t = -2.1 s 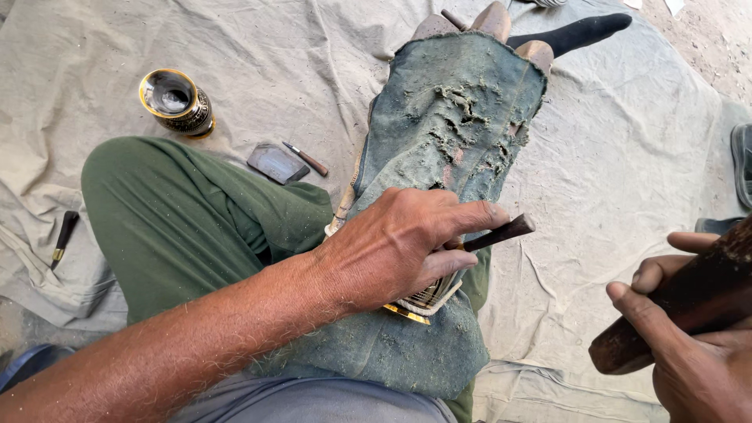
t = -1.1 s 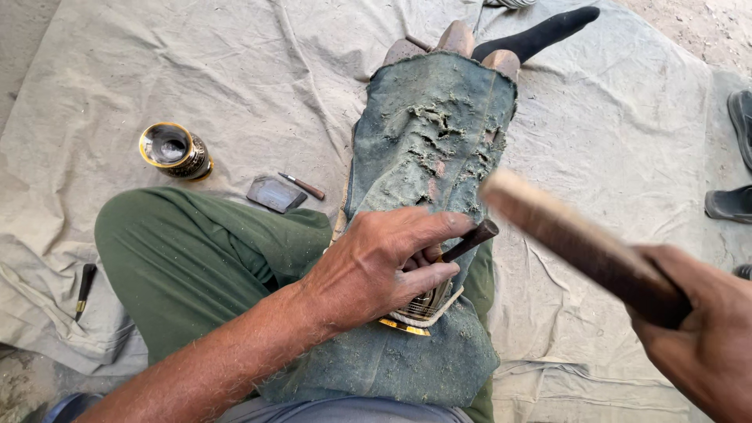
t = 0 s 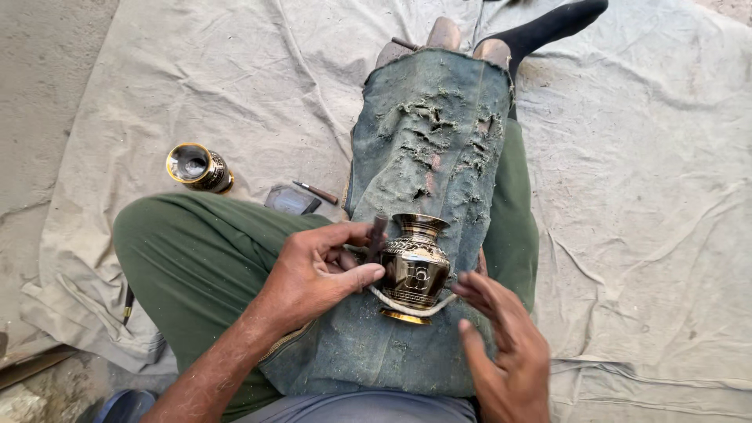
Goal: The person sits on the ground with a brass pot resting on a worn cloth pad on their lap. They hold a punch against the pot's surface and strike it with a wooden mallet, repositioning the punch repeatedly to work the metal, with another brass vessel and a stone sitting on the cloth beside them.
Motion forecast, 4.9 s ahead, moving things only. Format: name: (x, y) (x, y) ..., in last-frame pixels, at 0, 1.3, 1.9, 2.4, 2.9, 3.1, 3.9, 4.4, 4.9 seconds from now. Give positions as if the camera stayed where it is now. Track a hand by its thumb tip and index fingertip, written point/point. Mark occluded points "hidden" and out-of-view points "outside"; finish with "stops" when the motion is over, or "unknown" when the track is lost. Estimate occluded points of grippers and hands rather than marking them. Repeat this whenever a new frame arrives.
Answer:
wooden mallet stick: hidden (622, 312) (544, 260) (556, 236) (552, 219) (622, 147) (497, 186) (562, 121) (453, 192)
dark metal punch: (376, 239) (428, 240) (434, 247) (432, 240) (429, 238) (429, 239) (418, 234) (416, 235) (410, 236)
left hand: (379, 271)/(380, 226) (434, 272)/(430, 220) (435, 273)/(435, 228) (433, 271)/(431, 223) (431, 267)/(427, 217) (429, 267)/(425, 218) (424, 266)/(416, 221) stops
right hand: (469, 332)/(477, 287) (554, 321)/(585, 285) (571, 299)/(573, 240) (586, 280)/(589, 227) (583, 268)/(583, 212) (577, 263)/(594, 224) (551, 252)/(554, 168) (539, 237)/(575, 146) (528, 252)/(535, 175)

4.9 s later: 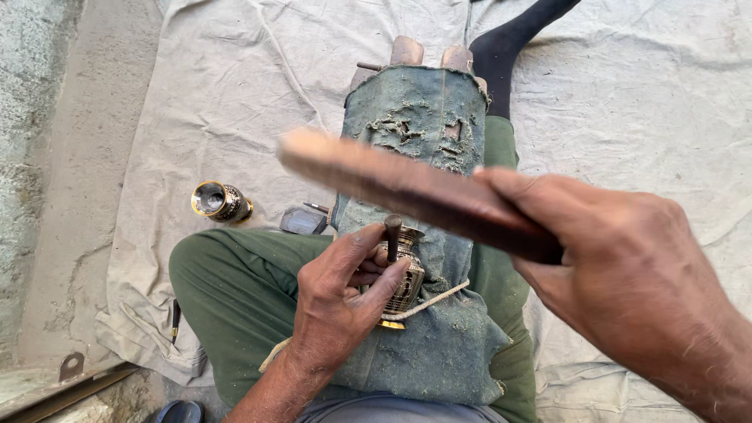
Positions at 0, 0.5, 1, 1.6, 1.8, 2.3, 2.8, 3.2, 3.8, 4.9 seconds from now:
wooden mallet stick: (423, 196) (450, 216) (527, 128) (437, 218) (474, 227) (605, 284) (619, 298) (622, 341) (490, 272) (621, 252)
dark metal punch: (392, 242) (395, 246) (383, 243) (393, 250) (397, 252) (460, 259) (461, 268) (463, 271) (393, 177) (415, 232)
left hand: (405, 267)/(391, 225) (405, 266)/(389, 222) (402, 267)/(383, 234) (408, 268)/(388, 246) (413, 271)/(399, 237) (442, 286)/(471, 246) (437, 290)/(466, 260) (436, 281)/(467, 266) (416, 197)/(408, 166) (419, 268)/(419, 215)
right hand: (504, 246)/(500, 169) (548, 268)/(521, 199) (523, 241)/(542, 144) (515, 254)/(502, 183) (538, 261)/(525, 196) (541, 336)/(563, 302) (554, 341)/(576, 311) (555, 345)/(579, 317) (452, 341)/(457, 290) (556, 329)/(568, 286)

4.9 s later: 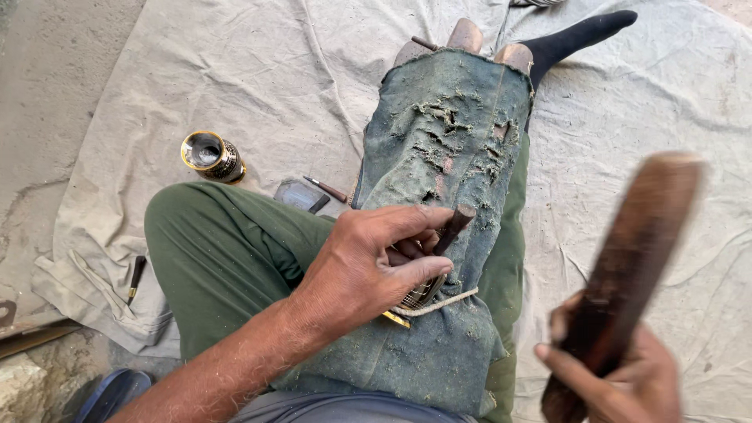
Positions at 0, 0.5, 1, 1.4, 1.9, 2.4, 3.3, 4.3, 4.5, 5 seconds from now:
wooden mallet stick: (620, 286) (634, 218) (588, 215) (567, 227) (708, 207) (560, 208) (696, 139) (643, 128) (661, 123) (616, 138)
dark metal punch: (448, 234) (454, 233) (450, 233) (448, 232) (446, 227) (439, 224) (431, 219) stops
left hand: (446, 272)/(455, 217) (450, 267)/(461, 213) (448, 268)/(454, 211) (445, 267)/(450, 212) (443, 262)/(444, 204) (441, 260)/(435, 202) (432, 256)/(426, 201) (432, 252)/(422, 201) stops
right hand: (544, 348)/(563, 309) (629, 293)/(644, 256) (616, 282)/(620, 240) (613, 283)/(611, 243) (626, 249)/(667, 192) (615, 269)/(616, 217) (608, 222)/(633, 159) (620, 238)/(639, 198) (619, 219)/(638, 165) (610, 234)/(618, 185)

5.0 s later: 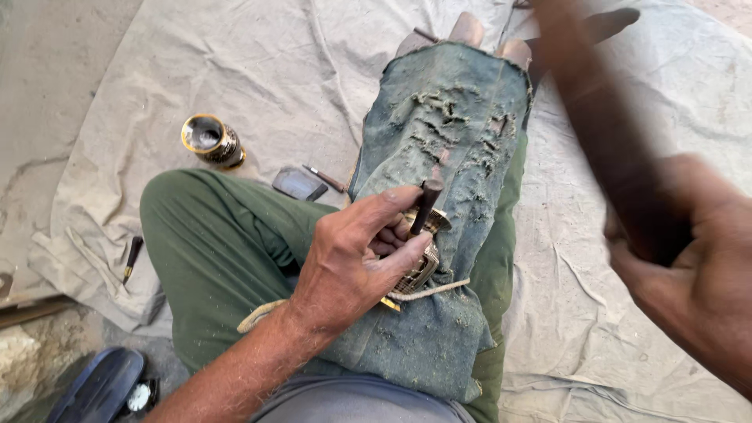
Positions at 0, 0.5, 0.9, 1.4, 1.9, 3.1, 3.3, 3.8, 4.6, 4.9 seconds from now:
wooden mallet stick: (611, 135) (642, 197) (569, 344) (579, 357) (575, 349) (590, 312) (581, 308) (604, 299) (660, 303) (661, 312)
dark metal punch: (423, 209) (430, 207) (474, 267) (478, 283) (485, 283) (484, 264) (484, 261) (483, 256) stops
left hand: (424, 243)/(416, 191) (437, 244)/(432, 183) (450, 290)/(492, 260) (454, 292)/(500, 281) (460, 282)/(506, 275) (457, 283)/(502, 254) (462, 283)/(504, 251) (460, 283)/(504, 244) (459, 280)/(505, 242) (459, 278)/(507, 237)
right hand: (600, 228)/(610, 181) (565, 285)/(580, 243) (481, 390)/(512, 349) (497, 380)/(528, 355) (513, 383)/(528, 362) (534, 358)/(548, 330) (535, 360)/(549, 325) (549, 343)/(567, 315) (569, 330)/(591, 302) (576, 329)/(603, 303)

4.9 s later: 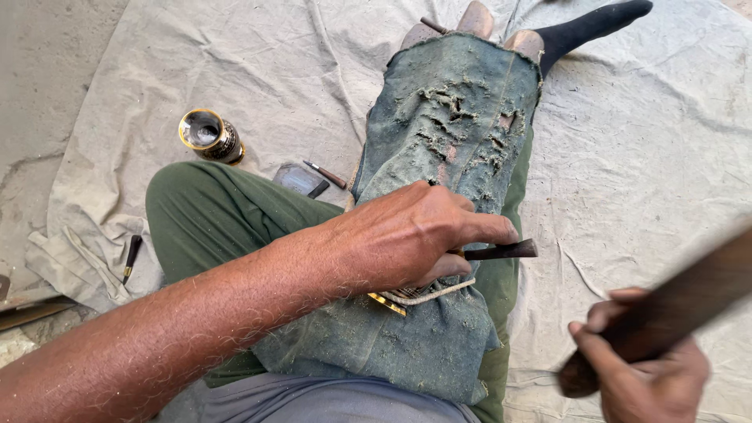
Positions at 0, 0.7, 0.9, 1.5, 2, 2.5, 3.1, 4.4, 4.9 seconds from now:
wooden mallet stick: (670, 311) (597, 282) (674, 289) (606, 280) (598, 299) (747, 222) (715, 195) (562, 314) (523, 340)
dark metal punch: (492, 253) (492, 252) (493, 250) (493, 253) (455, 221) (413, 216) (443, 229) (486, 265) (485, 178)
left hand: (466, 279)/(515, 237) (470, 280)/(518, 238) (470, 276)/(520, 234) (465, 277)/(516, 235) (448, 253)/(462, 201) (431, 246)/(417, 208) (445, 258)/(449, 212) (458, 287)/(508, 253) (472, 221)/(497, 165)
right hand: (583, 327)/(610, 301) (575, 342)/(587, 322) (583, 329)/(606, 292) (593, 340)/(611, 308) (540, 326)/(560, 293) (643, 260)/(673, 222) (651, 261)/(672, 251) (544, 385)/(568, 369) (482, 367)/(502, 345)

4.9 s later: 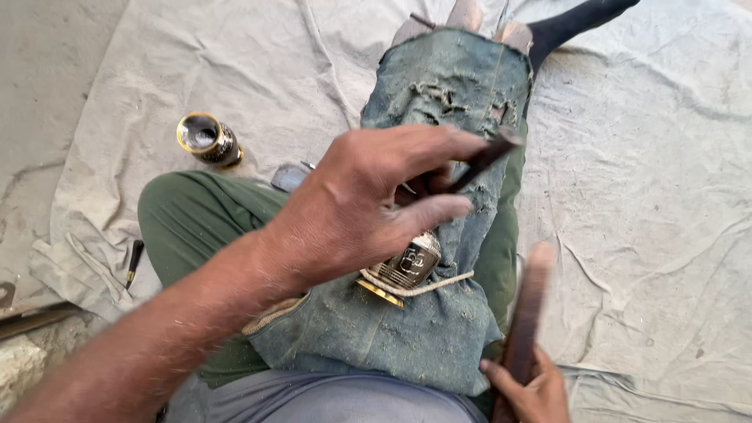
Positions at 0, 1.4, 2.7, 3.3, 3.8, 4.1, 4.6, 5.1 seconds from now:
wooden mallet stick: (525, 335) (487, 305) (493, 304) (526, 298) (512, 309) (512, 332) (650, 348) (711, 322)
dark metal punch: (476, 167) (477, 172) (414, 146) (331, 197) (407, 218) (373, 220) (453, 222) (488, 247)
engraved brass pot: (403, 255) (425, 270) (407, 254) stops
left hand: (465, 211)/(487, 153) (477, 188)/(464, 192) (404, 170)/(400, 168) (334, 225)/(333, 199) (403, 246)/(411, 207) (378, 251)/(386, 218) (441, 258)/(462, 215) (462, 277)/(499, 234)
right hand: (485, 363)/(504, 340) (476, 340)/(493, 310) (480, 340)/(497, 311) (496, 322)/(526, 283) (491, 332)/(513, 304) (501, 350)/(501, 324) (534, 383)/(571, 333) (594, 363)/(626, 357)

